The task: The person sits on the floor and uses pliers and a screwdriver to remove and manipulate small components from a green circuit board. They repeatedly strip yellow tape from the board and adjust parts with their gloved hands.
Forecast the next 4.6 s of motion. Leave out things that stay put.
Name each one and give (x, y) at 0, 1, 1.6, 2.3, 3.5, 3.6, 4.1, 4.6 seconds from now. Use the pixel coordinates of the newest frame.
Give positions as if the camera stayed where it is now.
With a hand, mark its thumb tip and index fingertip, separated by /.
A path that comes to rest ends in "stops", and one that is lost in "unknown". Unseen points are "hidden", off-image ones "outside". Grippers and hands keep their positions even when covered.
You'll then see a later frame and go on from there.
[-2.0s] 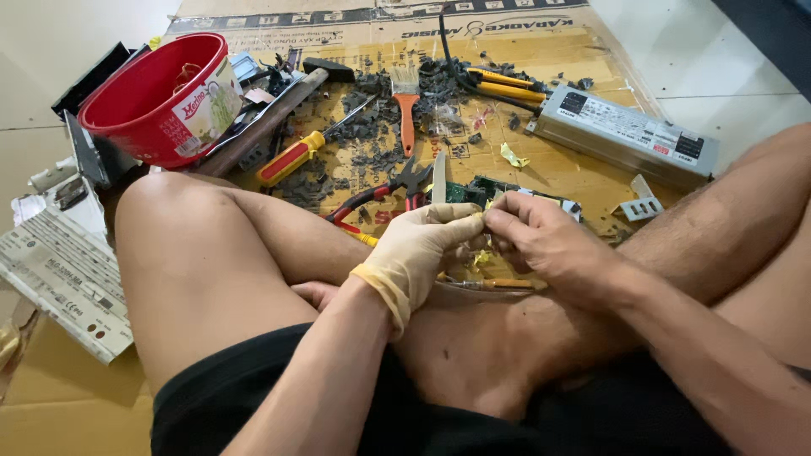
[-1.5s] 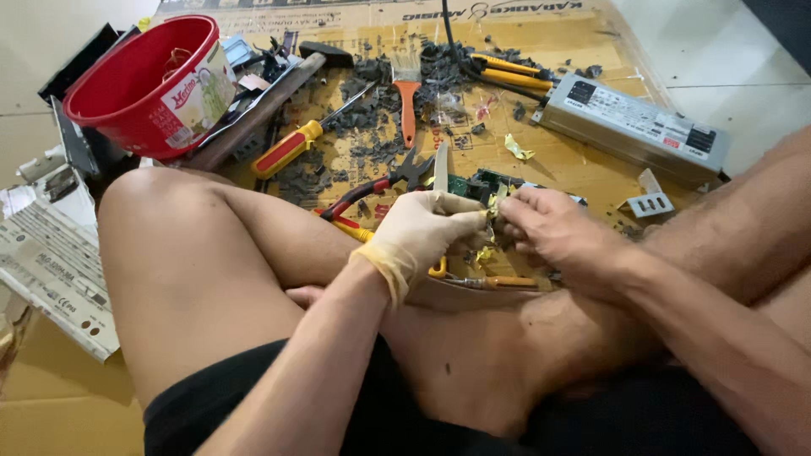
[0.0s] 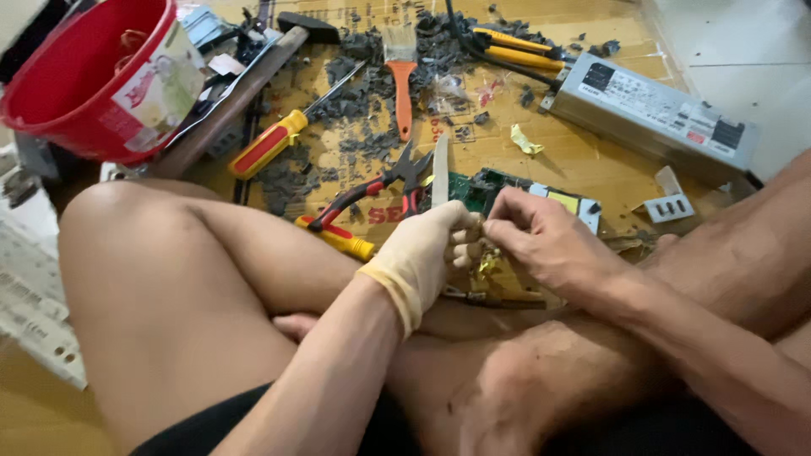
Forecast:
small coil component with yellow tape: (483, 228) (497, 251) (498, 247) (502, 249) (510, 244) (507, 238) (503, 235) (512, 237)
left hand: (475, 223)/(481, 220) (503, 250)/(481, 241) (510, 241)/(488, 233) (505, 246)/(508, 234) (478, 231)/(468, 235) (489, 244)/(481, 244) (497, 231)/(489, 232) (519, 251)/(499, 235)
right hand: (486, 222)/(490, 237) (498, 238)/(494, 242) (495, 253)/(502, 249) (507, 238)/(508, 242) (513, 243)/(510, 263) (507, 225)/(512, 251) (498, 236)/(511, 271) (498, 238)/(504, 267)

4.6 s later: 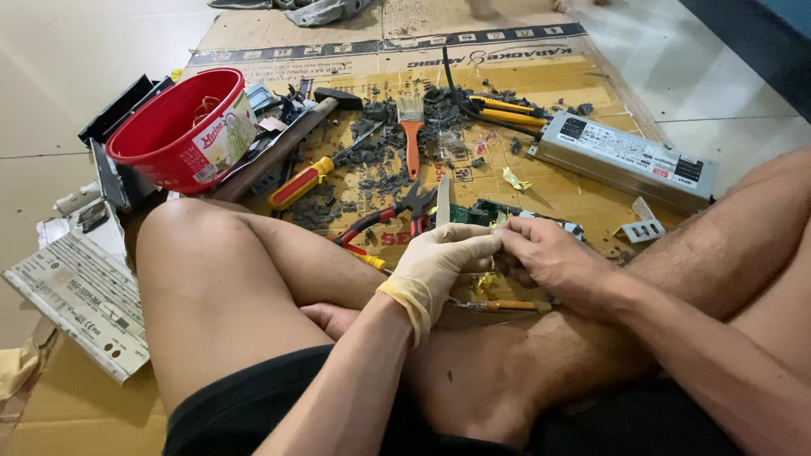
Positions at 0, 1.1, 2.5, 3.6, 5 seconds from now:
small coil component with yellow tape: (498, 232) (494, 232) hidden hidden (520, 231)
small black core fragment: hidden hidden (461, 232) (487, 237) hidden
left hand: (504, 242)/(490, 236) (467, 238)/(482, 231) (459, 232)/(475, 214) (481, 234)/(489, 228) (488, 215)/(474, 224)
right hand: (486, 232)/(492, 255) (506, 219)/(503, 245) (546, 196)/(558, 211) (548, 221)/(537, 233) (543, 222)/(540, 218)

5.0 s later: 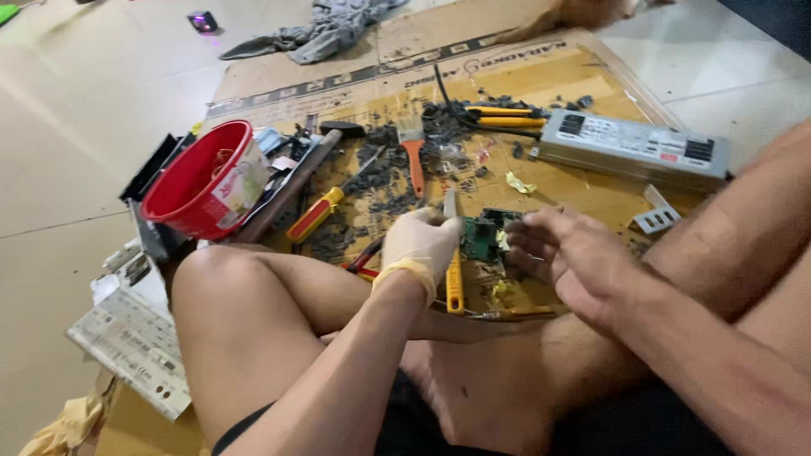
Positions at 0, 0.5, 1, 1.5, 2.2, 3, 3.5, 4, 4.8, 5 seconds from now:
knife with yellow handle: (452, 251) (433, 215) (468, 216) (451, 213) (492, 233) (488, 232) (490, 224) (508, 209) (502, 217) (498, 219)
small coil component with yellow tape: (507, 232) (513, 218) (491, 218) (494, 227) (502, 214) (502, 214) (506, 212) stops
left hand: (473, 219)/(462, 229) (435, 228)/(421, 215) (469, 228)/(473, 232) (455, 226)/(466, 215) (501, 229)/(500, 206) (498, 231)/(499, 212) (515, 226)/(507, 210) (524, 219)/(507, 209) (519, 219)/(513, 207) (511, 219)/(502, 206)
right hand: (528, 221)/(526, 217) (512, 225)/(519, 215) (495, 228)/(491, 216) (502, 222)/(494, 222) (513, 211)/(500, 209) (509, 222)/(503, 205) (511, 215)/(504, 203) (502, 220)/(497, 206) (507, 213)/(505, 205) (506, 213)/(506, 208)

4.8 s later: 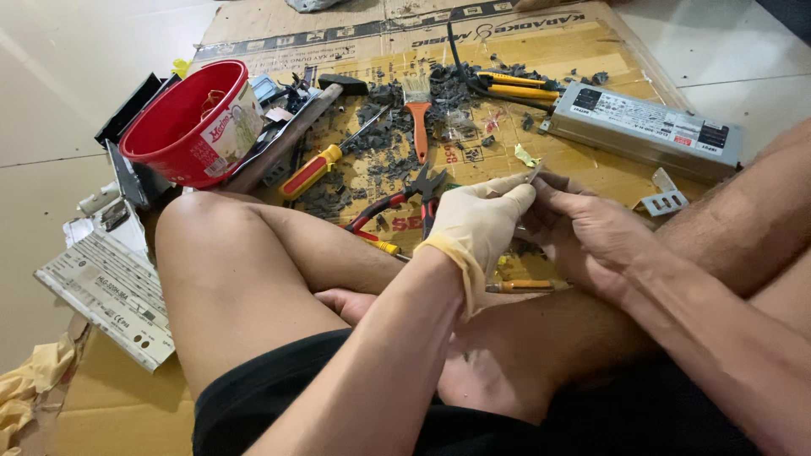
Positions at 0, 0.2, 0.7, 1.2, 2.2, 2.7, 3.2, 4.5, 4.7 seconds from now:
knife with yellow handle: (522, 185) (518, 186) (509, 190) (482, 248) (485, 251) (512, 191) (480, 250) stops
small coil component with yellow tape: (532, 181) (531, 181) (525, 181) (521, 184) (525, 185) (524, 185) (516, 188) stops
left hand: (540, 189)/(533, 177) (532, 187)/(522, 175) (517, 188)/(509, 179) (524, 191)/(509, 180) (524, 189)/(516, 183) (519, 190)/(517, 177) (514, 180)/(513, 176) (506, 183)/(505, 179) (508, 183)/(501, 183)
right hand: (528, 181)/(526, 173) (528, 181)/(527, 176) (520, 184)/(520, 176) (520, 186)/(525, 178) (520, 187)/(520, 178) (522, 189)/(523, 175) (520, 193)/(522, 177) (519, 198)/(523, 178) (525, 194)/(528, 178)

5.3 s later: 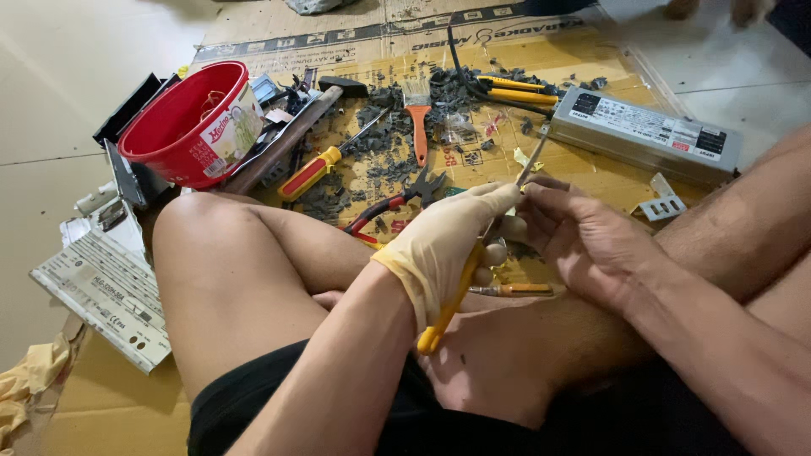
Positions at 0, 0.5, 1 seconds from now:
left hand: (519, 182)/(515, 188) (508, 185)/(512, 183) (505, 185)/(499, 185)

